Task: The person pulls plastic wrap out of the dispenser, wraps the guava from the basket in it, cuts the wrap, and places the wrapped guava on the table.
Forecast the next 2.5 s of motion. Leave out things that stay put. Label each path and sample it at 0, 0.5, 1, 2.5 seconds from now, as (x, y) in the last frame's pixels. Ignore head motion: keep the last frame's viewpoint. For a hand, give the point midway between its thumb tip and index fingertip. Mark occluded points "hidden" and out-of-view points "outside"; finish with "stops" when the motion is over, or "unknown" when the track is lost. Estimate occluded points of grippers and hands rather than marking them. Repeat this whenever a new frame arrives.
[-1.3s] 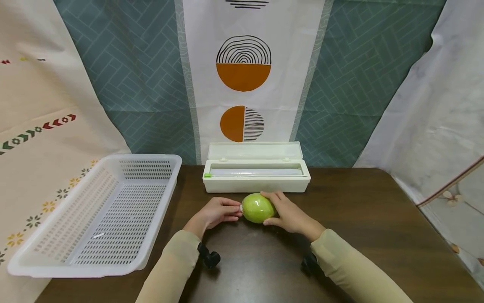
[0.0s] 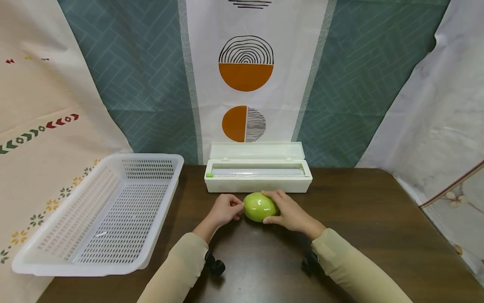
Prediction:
left hand: (241, 207) (240, 204) (245, 205) (252, 200)
right hand: (261, 208) (262, 208) (266, 211) (271, 215)

